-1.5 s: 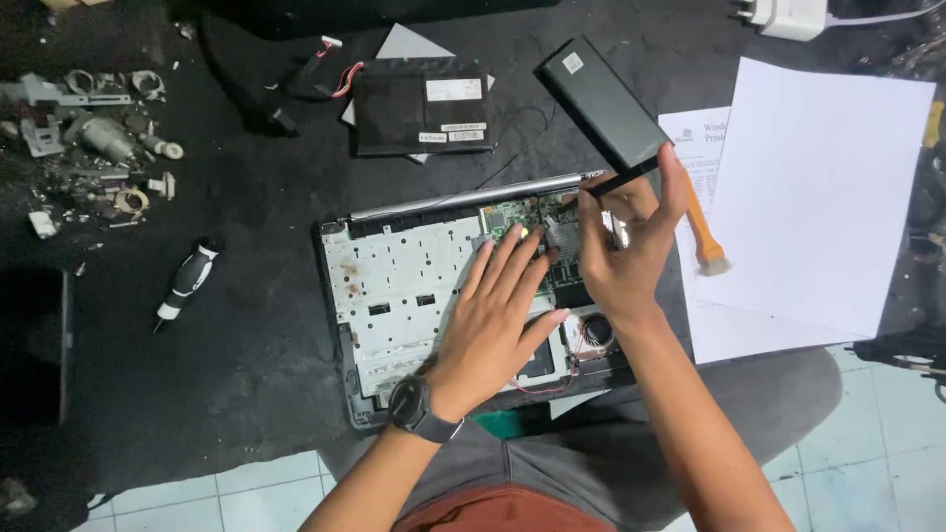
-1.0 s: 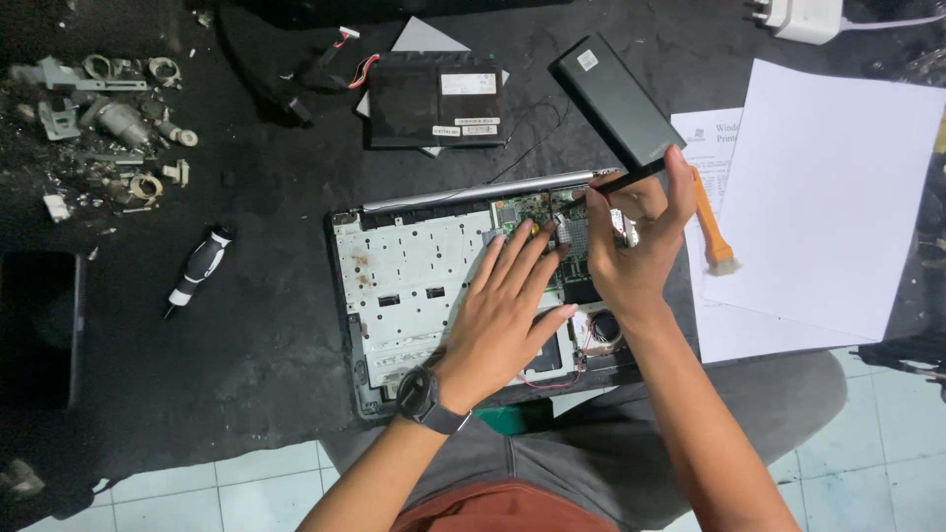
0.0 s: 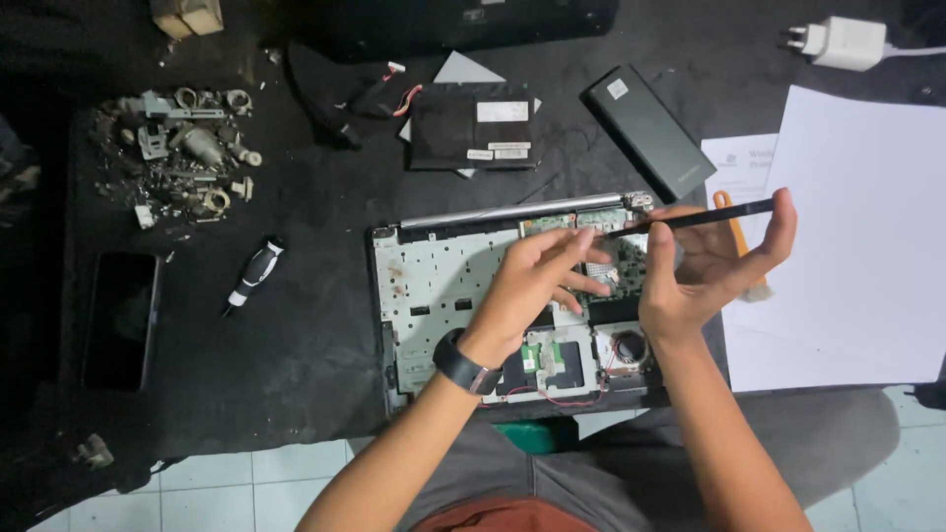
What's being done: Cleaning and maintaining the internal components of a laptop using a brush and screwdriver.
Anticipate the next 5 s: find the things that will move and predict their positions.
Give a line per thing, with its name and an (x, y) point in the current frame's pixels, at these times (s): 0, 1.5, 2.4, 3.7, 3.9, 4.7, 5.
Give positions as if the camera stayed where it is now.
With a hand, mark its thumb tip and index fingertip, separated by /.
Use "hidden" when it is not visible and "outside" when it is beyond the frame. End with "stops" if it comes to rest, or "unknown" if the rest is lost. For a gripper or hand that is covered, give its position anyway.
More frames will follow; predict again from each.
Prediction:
thin black screwdriver: (695, 219) (674, 212) (703, 263) (666, 271) (674, 273) stops
tiny screw: (599, 238) (327, 203) hidden hidden hidden hidden hidden
left hand: (591, 237)/(604, 231) (316, 211)/(328, 195) (525, 335)/(521, 263) stops
right hand: (668, 222)/(776, 198) (650, 208)/(740, 195) (666, 268)/(752, 249) (649, 286)/(709, 262) (640, 274)/(714, 265) (650, 275)/(709, 282) (649, 277)/(710, 276)

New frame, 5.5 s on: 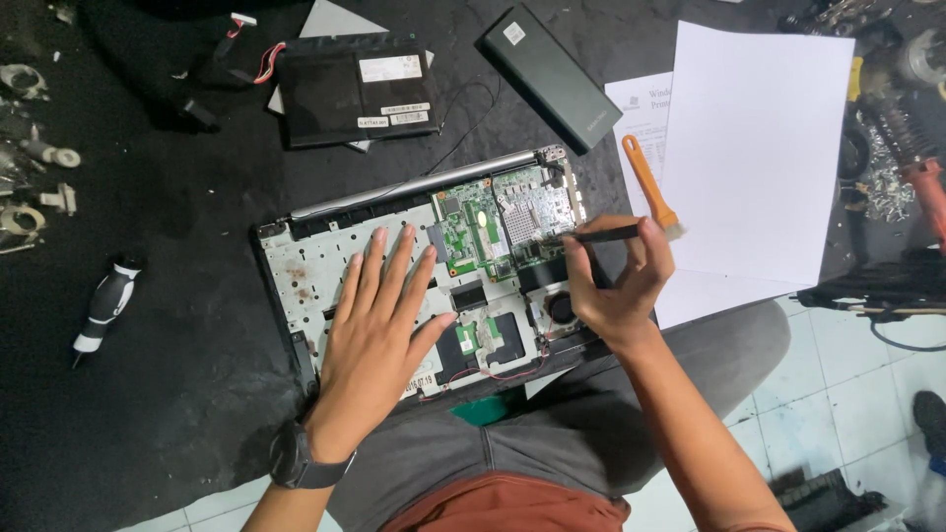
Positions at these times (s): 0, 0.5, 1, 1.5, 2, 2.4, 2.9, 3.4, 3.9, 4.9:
thin black screwdriver: (597, 236) (602, 233) (605, 227) (611, 231) (663, 219) (652, 268) (700, 299) (689, 257) (613, 268) (601, 260)
orange-handled brush: (650, 186) (650, 186) (650, 186) (650, 186) (650, 186) (650, 186) (650, 186) (650, 186) (650, 186) (504, 334)
small silver finned heatsink: (519, 223) (519, 223) (519, 223) (519, 223) (519, 223) (519, 223) (519, 223) (519, 223) (520, 225) (454, 316)
tiny screw: hidden hidden hidden hidden hidden (528, 319) (190, 188) hidden hidden hidden
left hand: (454, 319)/(436, 246) (454, 319)/(436, 246) (454, 320)/(436, 247) (454, 328)/(438, 252) (480, 320)/(478, 289) (523, 338)/(534, 327) (180, 184)/(181, 184) (282, 178)/(287, 166) (529, 242)/(540, 206) (450, 349)/(440, 294)
right hand: (572, 239)/(640, 225) (575, 236)/(645, 221) (569, 234)/(660, 204) (584, 240)/(659, 208) (611, 226)/(726, 183) (611, 266)/(751, 233) (675, 292)/(783, 266) (672, 272)/(727, 208) (608, 267)/(623, 217) (491, 346)/(486, 341)

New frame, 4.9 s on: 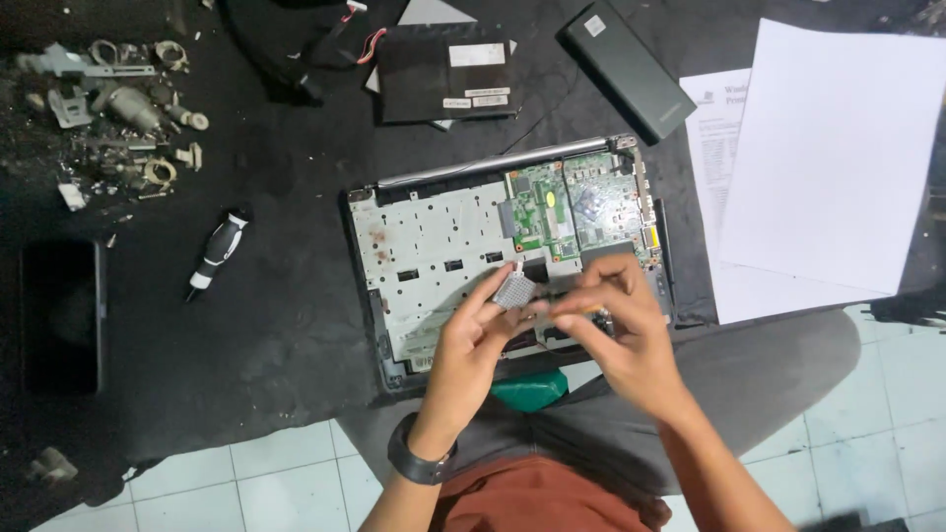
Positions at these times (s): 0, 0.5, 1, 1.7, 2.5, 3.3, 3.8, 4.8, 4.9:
orange-handled brush: (569, 303) (555, 323) (551, 309) (613, 306) (579, 337) (597, 313) (616, 319) (565, 317) (547, 344)
small silver finned heatsink: (514, 291) (515, 289) (513, 292) (523, 280) (512, 283) (505, 288) (502, 284) (498, 316) (494, 310)
left hand: (515, 315)/(508, 264) (513, 325)/(508, 264) (516, 323)/(511, 264) (505, 299)/(511, 271) (505, 309)/(493, 257) (496, 310)/(486, 266) (488, 297)/(489, 253) (435, 283)/(538, 255) (436, 282)/(530, 244)
right hand: (556, 314)/(552, 308) (523, 312)/(527, 317) (535, 307)/(532, 311) (572, 284)/(571, 289) (536, 308)/(539, 310) (560, 288)/(562, 294) (566, 310)/(568, 320) (535, 306)/(541, 313) (504, 343)/(516, 346)

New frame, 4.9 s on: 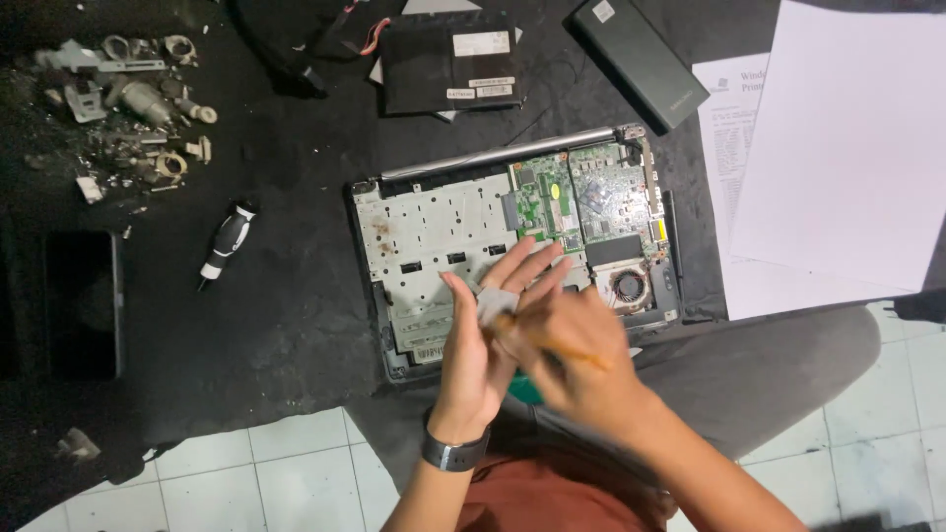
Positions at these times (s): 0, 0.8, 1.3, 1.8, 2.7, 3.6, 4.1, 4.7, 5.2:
orange-handled brush: (547, 340) (568, 326) (557, 355) (569, 336) (596, 317) (588, 325) (606, 360) (573, 318) (588, 320)
small silver finned heatsink: (497, 304) (520, 319) (511, 305) (517, 306) (497, 303) (520, 373) (497, 319) (498, 318) (478, 305)
left hand: (435, 277)/(532, 239) (475, 291)/(551, 275) (451, 271)/(543, 254) (462, 278)/(545, 253) (474, 275)/(511, 241) (571, 371)/(566, 367) (441, 292)/(527, 269) (447, 295)/(526, 262) (442, 278)/(490, 270)
right hand: (504, 338)/(516, 341) (538, 302)/(540, 298) (520, 343)/(535, 349) (535, 335)/(554, 340) (558, 314)/(563, 331) (590, 319)/(574, 319) (559, 355)/(563, 364) (542, 303)/(548, 321) (548, 314)/(548, 329)

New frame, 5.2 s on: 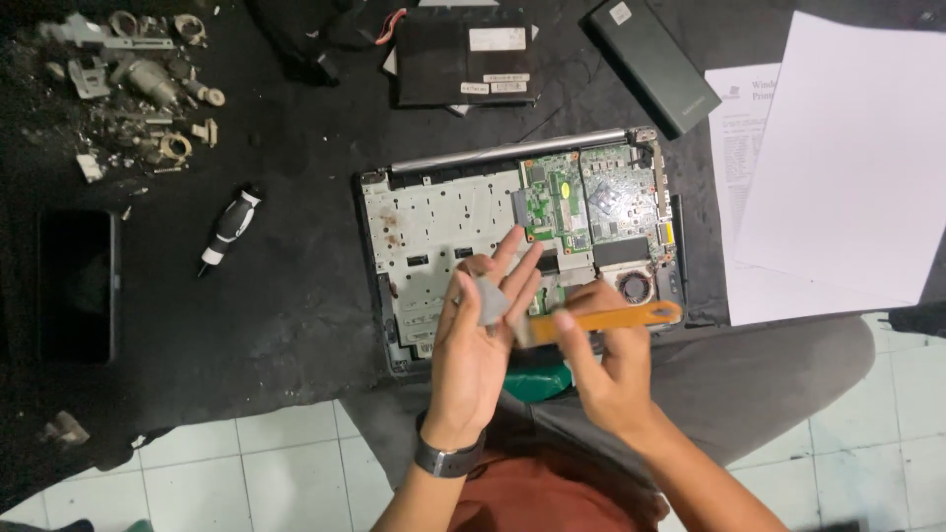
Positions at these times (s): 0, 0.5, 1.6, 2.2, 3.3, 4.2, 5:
orange-handled brush: (599, 321) (570, 350) (584, 335) (572, 341) (590, 311) (594, 323) (677, 248)
small silver finned heatsink: (491, 301) (503, 302) (528, 295) (524, 289) (526, 298) (509, 285) (478, 298)
left hand: (455, 273)/(504, 266) (459, 283)/(512, 281) (504, 297)/(526, 253) (500, 296)/(524, 252) (505, 298)/(527, 260) (461, 279)/(499, 237) (456, 295)/(456, 253)
right hand: (559, 313)/(557, 328) (532, 345)/(528, 350) (549, 314)/(563, 331) (541, 315)/(553, 312) (556, 289)/(562, 304) (555, 314)/(555, 324) (635, 235)/(634, 257)

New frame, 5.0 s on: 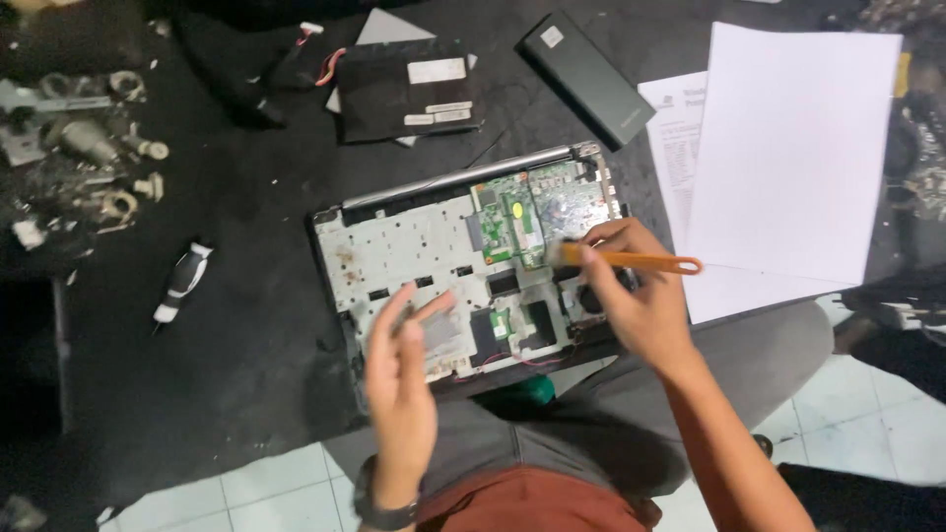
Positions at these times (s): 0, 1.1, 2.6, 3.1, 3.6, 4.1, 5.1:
orange-handled brush: (625, 259) (596, 198) (595, 193) (601, 194) (593, 196) (589, 196) (583, 204)
left hand: (413, 329)/(412, 285) (417, 315)/(412, 301) (421, 314)/(419, 299) stops
right hand: (584, 250)/(586, 270) (574, 206)/(560, 203) (571, 198)/(588, 204) (573, 200)/(601, 204) (567, 192)/(599, 213) (562, 205)/(571, 217) (559, 223)/(560, 235)

